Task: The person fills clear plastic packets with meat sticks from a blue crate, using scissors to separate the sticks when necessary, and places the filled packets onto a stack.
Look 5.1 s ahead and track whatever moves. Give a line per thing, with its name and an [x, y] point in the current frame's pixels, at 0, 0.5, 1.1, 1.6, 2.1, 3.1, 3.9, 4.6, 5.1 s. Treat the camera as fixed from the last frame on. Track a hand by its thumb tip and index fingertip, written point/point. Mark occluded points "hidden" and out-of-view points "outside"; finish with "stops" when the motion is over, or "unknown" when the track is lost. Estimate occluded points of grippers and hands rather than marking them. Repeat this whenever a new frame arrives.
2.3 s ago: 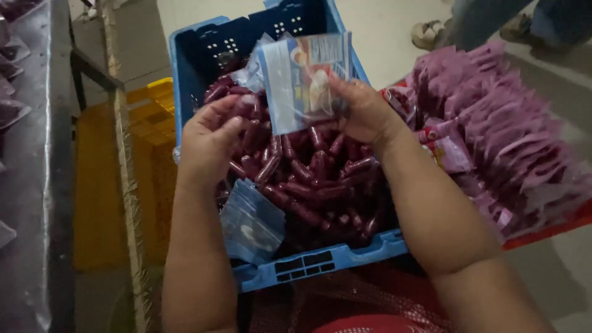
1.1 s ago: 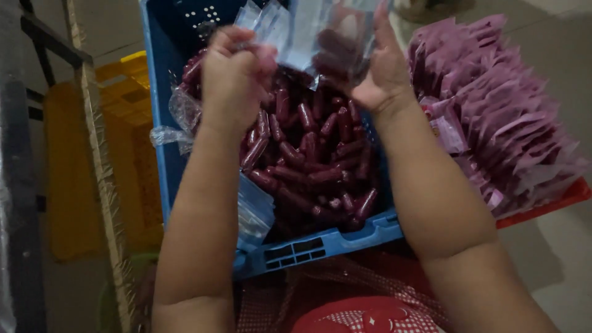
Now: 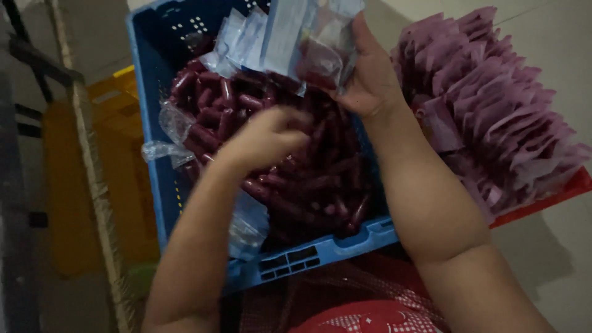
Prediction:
clear plastic packet with blue print: [310, 42] [260, 93] [271, 97] [338, 40] [360, 28] [272, 79] [286, 80] [363, 21] [307, 51]
left hand: [304, 139]/[309, 121] [227, 119]/[225, 101] [251, 103]/[244, 109] [274, 103]/[275, 112] [330, 86]/[327, 88] [218, 110]/[218, 85] [255, 77]/[268, 60] [340, 70]/[338, 81] [210, 50]/[208, 38]
right hand: [358, 13]/[318, 20] [285, 62]/[259, 82] [272, 82]/[265, 88] [389, 7]/[335, 4] [421, 4]/[368, 5] [309, 41]/[268, 49] [294, 68]/[279, 60] [432, 3]/outside [380, 14]/[307, 16]

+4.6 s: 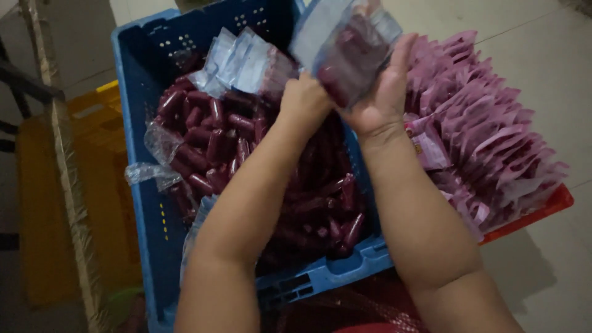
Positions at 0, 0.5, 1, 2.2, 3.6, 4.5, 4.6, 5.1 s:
clear plastic packet with blue print: [347, 48] [292, 80] [238, 123] [223, 150] [233, 122] [241, 107] stops
yellow plastic crate: [83, 194] [83, 194] [83, 194] [83, 194] [83, 194] [110, 186] [116, 191] [118, 192]
dark red meat stick: hidden [204, 79] [186, 107] hidden hidden hidden hidden hidden
left hand: [325, 91]/[324, 101] [191, 78]/[189, 65] [175, 109]/[167, 104] [228, 126]/[211, 124] [83, 138]/[80, 136] [144, 176]/[136, 181] [152, 180]/[164, 196] [187, 198]/[173, 192]
right hand: [413, 33]/[356, 15] [362, 45]/[291, 43] [297, 73]/[245, 84] [247, 116]/[229, 114] [271, 86]/[254, 80] [257, 109]/[257, 89] [256, 109]/[252, 96] [263, 101]/[260, 88]

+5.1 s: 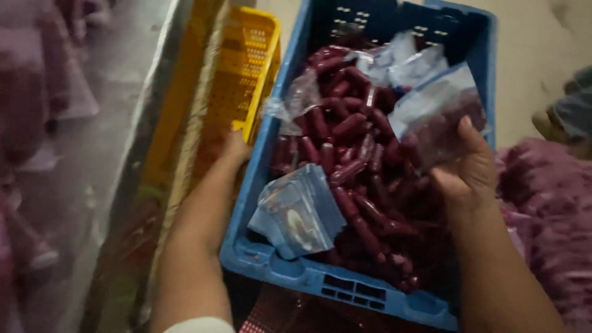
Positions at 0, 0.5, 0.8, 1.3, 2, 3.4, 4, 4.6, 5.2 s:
clear plastic packet with blue print: [439, 116] [461, 127] [455, 136] [518, 144] [552, 56] [480, 120] stops
left hand: [260, 146]/[250, 133] [260, 113]/[248, 100] [351, 105]/[340, 59] [487, 118]/[490, 109] outside [299, 194]/[304, 178] [367, 182]/[357, 162] [360, 177]/[352, 162] [351, 153]/[352, 142]
right hand: [459, 121]/[452, 106] [491, 119]/[477, 114] [475, 128]/[465, 116] [550, 142]/[470, 112] [528, 128]/[516, 121] [442, 133]/[443, 127] [503, 121]/[508, 113] [460, 127]/[464, 121] [430, 148]/[427, 139]

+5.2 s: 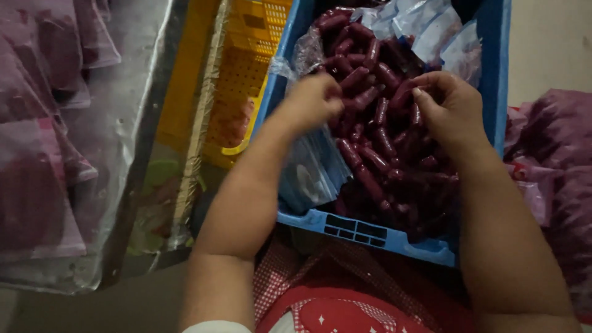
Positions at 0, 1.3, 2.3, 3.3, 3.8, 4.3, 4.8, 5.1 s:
stack of empty blue packets: [313, 168] [288, 175] [484, 100] [437, 161] [434, 151] stops
black-handled scissors: hidden hidden hidden hidden [398, 58] [333, 44] [296, 50] [291, 43]
linked pair of meat sticks: [351, 107] [351, 107] [351, 107] [351, 107] [351, 107] [351, 107] [381, 69] [413, 27]
left hand: [339, 105]/[341, 95] [314, 86]/[314, 84] [300, 145]/[291, 130] [308, 102]/[301, 93] [392, 47]/[382, 32] [331, 73]/[328, 35] [311, 53]/[304, 39] [305, 54]/[297, 37]
right hand: [415, 92]/[412, 84] [291, 185]/[275, 151] [544, 78]/[536, 70] [432, 128]/[428, 70] [410, 17]/[409, 15] [340, 67]/[329, 45] [343, 52]/[345, 46] outside

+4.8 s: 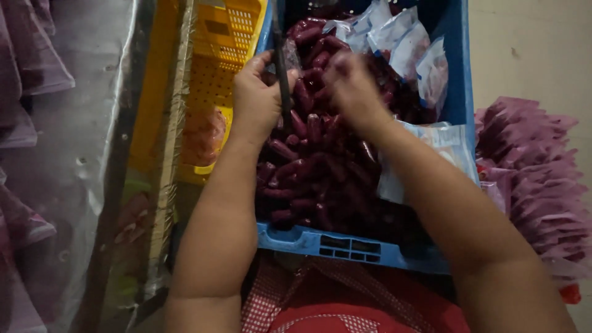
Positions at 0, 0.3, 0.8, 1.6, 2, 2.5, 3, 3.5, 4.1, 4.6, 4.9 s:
black-handled scissors: [280, 69] [274, 61] [330, 86] [351, 100] [357, 98] [338, 110] [355, 133] [342, 111] [341, 103] [312, 70] [291, 56]
linked pair of meat sticks: [364, 86] [404, 52] [398, 84] [392, 87] [395, 83] [420, 100] [404, 107] [399, 86] [388, 87] hidden hidden
left hand: [297, 72]/[288, 57] [289, 73]/[279, 55] [324, 113]/[332, 77] [330, 135]/[347, 90] [331, 137]/[349, 97] [314, 139]/[325, 109] [331, 154]/[347, 124] [326, 140]/[342, 106] [318, 135]/[334, 98] [296, 108]/[304, 72] [285, 95]/[285, 59]
right hand: [328, 71]/[329, 65] outside/[390, 20] [406, 66]/[396, 53] [389, 83]/[388, 58] [386, 80]/[387, 66] [419, 73]/[418, 60] [404, 80]/[405, 66] [395, 87]/[390, 65] [382, 90]/[378, 68] [367, 104]/[358, 81] [360, 94]/[359, 77]

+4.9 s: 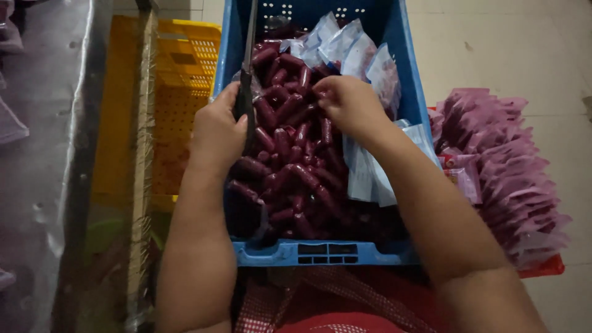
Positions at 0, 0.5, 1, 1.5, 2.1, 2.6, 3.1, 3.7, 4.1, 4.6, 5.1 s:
black-handled scissors: [246, 79] [245, 83] [277, 105] [311, 120] [301, 117] [331, 163] [335, 151] [334, 146] [326, 151] [265, 179] [298, 196]
linked string of meat sticks: hidden hidden [332, 101] [334, 100] [334, 101] [354, 98] [352, 99] [351, 99] [369, 90] hidden hidden
linked dark red meat sticks: hidden hidden hidden hidden hidden hidden hidden hidden [294, 113] [292, 122] [319, 135]
left hand: [246, 116]/[242, 82] [244, 116]/[238, 84] [271, 144]/[283, 101] [293, 156]/[303, 113] [288, 152]/[295, 117] [335, 190]/[344, 182] [341, 175]/[350, 165] [342, 171]/[350, 158] [334, 172]/[339, 166] [274, 202]/[282, 189] [299, 227]/[307, 221]
right hand: [318, 105]/[314, 90] [279, 130]/[279, 119] [315, 107]/[322, 102] [319, 110]/[323, 91] [323, 109]/[325, 89] [359, 86]/[370, 74] [356, 92]/[367, 80] [352, 96]/[363, 84] [359, 92]/[370, 78] [297, 155]/[308, 140] [329, 154]/[325, 149]

